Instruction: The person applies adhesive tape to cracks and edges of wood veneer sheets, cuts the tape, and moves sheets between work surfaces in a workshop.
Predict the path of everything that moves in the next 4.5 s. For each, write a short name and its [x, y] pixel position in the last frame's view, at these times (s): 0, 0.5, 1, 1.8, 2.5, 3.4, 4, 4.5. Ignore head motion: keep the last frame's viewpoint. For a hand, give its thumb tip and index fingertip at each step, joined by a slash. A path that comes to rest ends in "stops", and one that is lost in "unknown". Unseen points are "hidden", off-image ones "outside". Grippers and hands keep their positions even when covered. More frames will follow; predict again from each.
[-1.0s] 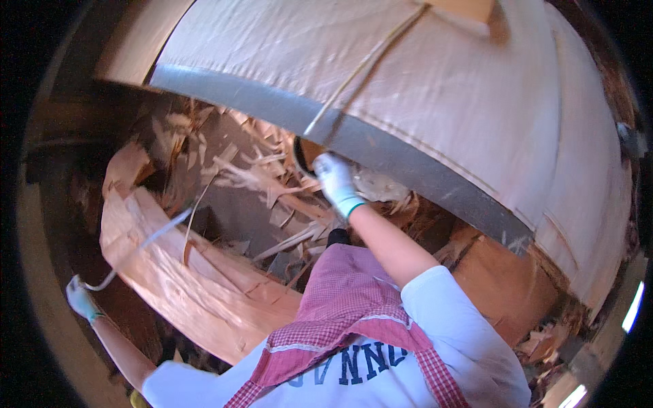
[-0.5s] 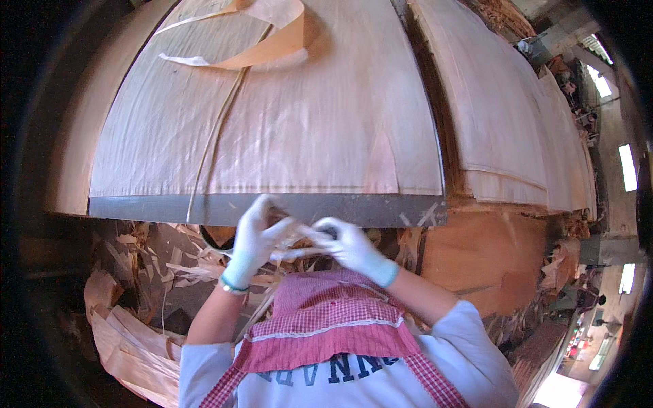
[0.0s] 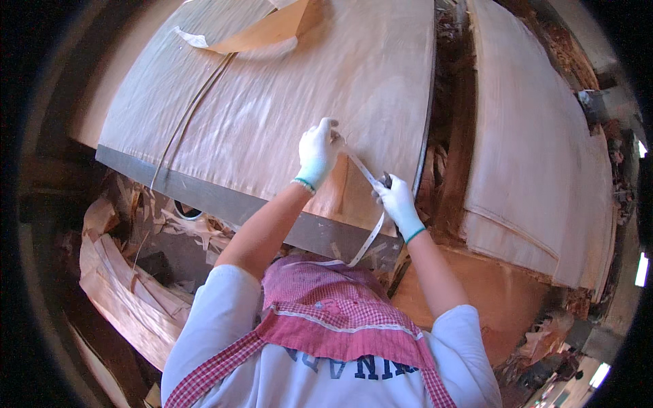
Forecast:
white paper tape strip: [375, 199] [386, 218] [358, 255] [345, 249] [303, 271] [126, 262] [80, 219] [76, 165]
black utility knife: [387, 182] [400, 154] [340, 185] [367, 184] [339, 240] [126, 253] [80, 211] [78, 145]
left hand: [340, 140]/[337, 128] [340, 151]/[333, 134] [308, 202]/[312, 183] [322, 204]/[320, 187] [222, 240]/[221, 230] [105, 393]/[106, 387] unknown
right hand: [377, 184]/[377, 187] [391, 163]/[397, 165] [334, 191]/[340, 191] [357, 195]/[361, 195] [323, 245]/[328, 245] [126, 261]/[130, 260] [79, 217]/[82, 215] [76, 148]/[78, 148]

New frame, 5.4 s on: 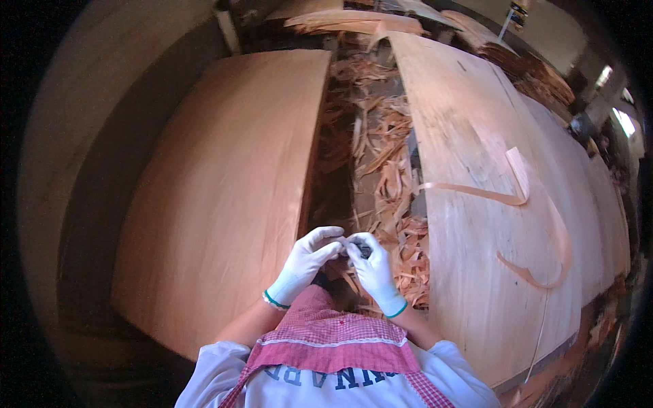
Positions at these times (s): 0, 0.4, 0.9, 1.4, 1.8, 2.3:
white paper tape strip: [344, 245] [377, 127] [409, 80] [423, 53] [419, 74] [432, 83]
black utility knife: [363, 251] [384, 136] [415, 99] [430, 62] [420, 79] [436, 86]
left hand: [339, 243]/[343, 231] [373, 121]/[375, 122] [406, 60]/[406, 61] [422, 41]/[422, 42] [426, 65]/[425, 64] [431, 71]/[435, 67]
right hand: [349, 243]/[349, 241] [376, 130]/[378, 130] [411, 94]/[410, 95] [426, 58]/[423, 60] [418, 76]/[416, 78] [433, 83]/[432, 86]

